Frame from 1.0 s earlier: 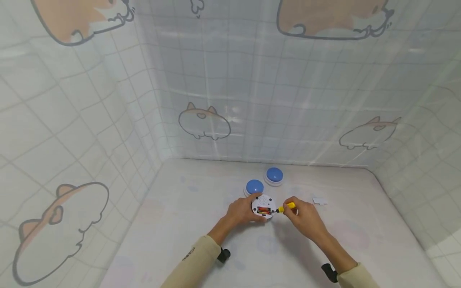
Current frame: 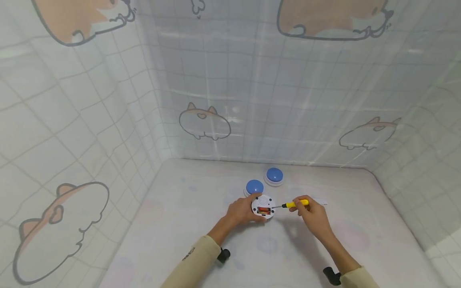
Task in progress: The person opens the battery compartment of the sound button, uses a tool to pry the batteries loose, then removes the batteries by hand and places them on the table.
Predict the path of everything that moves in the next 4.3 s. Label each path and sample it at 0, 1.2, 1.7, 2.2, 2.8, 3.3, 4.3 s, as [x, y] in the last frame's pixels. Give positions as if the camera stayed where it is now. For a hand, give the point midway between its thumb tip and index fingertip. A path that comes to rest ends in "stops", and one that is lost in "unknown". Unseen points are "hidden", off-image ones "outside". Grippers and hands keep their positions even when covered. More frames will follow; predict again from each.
yellow screwdriver: [292, 205] [280, 211] [283, 209] [283, 208] [283, 208] [283, 209] [280, 211]
right hand: [288, 203] [273, 213] [276, 210] [277, 209] [277, 209] [276, 209] [273, 213]

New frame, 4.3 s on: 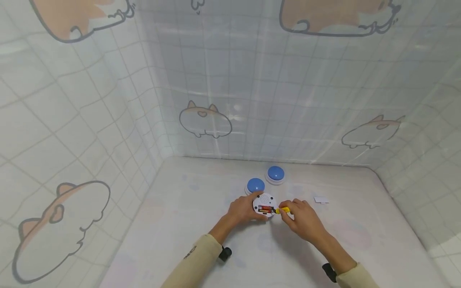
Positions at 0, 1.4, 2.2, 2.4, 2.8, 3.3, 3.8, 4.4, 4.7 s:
yellow screwdriver: [282, 210] [284, 207] [286, 207] [287, 207] [288, 207] [287, 206] [287, 208] [288, 207] [291, 207]
right hand: [274, 213] [276, 209] [280, 206] [280, 206] [281, 206] [280, 205] [281, 208] [282, 206] [286, 206]

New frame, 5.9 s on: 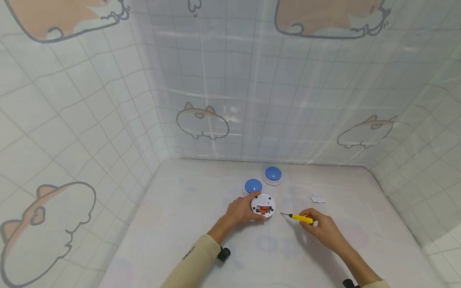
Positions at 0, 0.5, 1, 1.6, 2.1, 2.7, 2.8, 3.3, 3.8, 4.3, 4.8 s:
yellow screwdriver: [299, 218] [295, 225] stops
red battery: [264, 208] [264, 209] [264, 208] [265, 209] [265, 209] [280, 204] [287, 206] [320, 215] stops
right hand: [295, 222] [297, 232] [296, 234] [273, 215] [265, 212] [278, 209] [286, 210] [320, 219] [321, 221] [296, 213] [264, 214]

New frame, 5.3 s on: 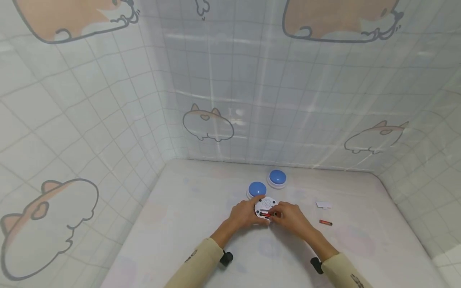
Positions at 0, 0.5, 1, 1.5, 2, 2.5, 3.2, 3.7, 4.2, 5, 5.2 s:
pink and white sound button: [266, 209] [265, 209] [265, 209] [265, 211] [242, 210] [200, 191] stops
red battery: [267, 214] [267, 214] [268, 214] [272, 211] [314, 223] [325, 230] [326, 232] stops
left hand: [261, 212] [261, 211] [261, 212] [260, 212] [235, 211] [194, 193] [191, 190] [215, 191] [240, 200] [246, 196] [246, 196]
right hand: [264, 219] [262, 218] [261, 218] [267, 215] [310, 227] [323, 234] [323, 236] [299, 216] [268, 203] [256, 197] [256, 198]

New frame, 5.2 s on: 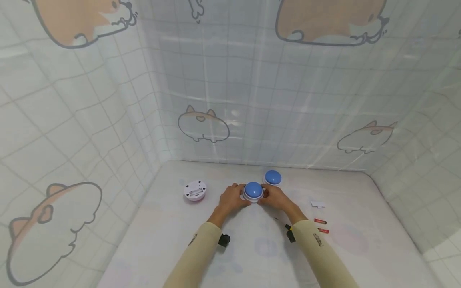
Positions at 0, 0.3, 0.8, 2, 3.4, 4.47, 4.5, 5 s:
blue and white sound button: [253, 191] [253, 192] [256, 194] [260, 208] [258, 208] [258, 214] stops
left hand: [242, 196] [243, 196] [244, 198] [246, 214] [242, 209] [244, 212] [244, 212] [248, 213]
right hand: [252, 198] [252, 198] [254, 200] [260, 214] stops

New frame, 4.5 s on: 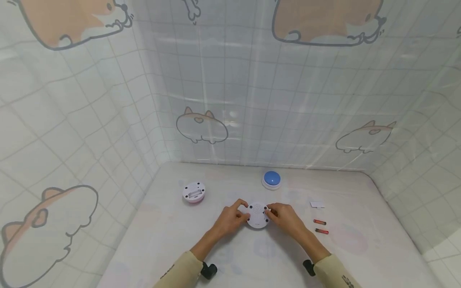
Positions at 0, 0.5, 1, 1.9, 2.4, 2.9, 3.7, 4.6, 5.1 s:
right hand: [260, 212] [261, 213] [260, 212] [253, 220] [252, 221] [254, 223] stops

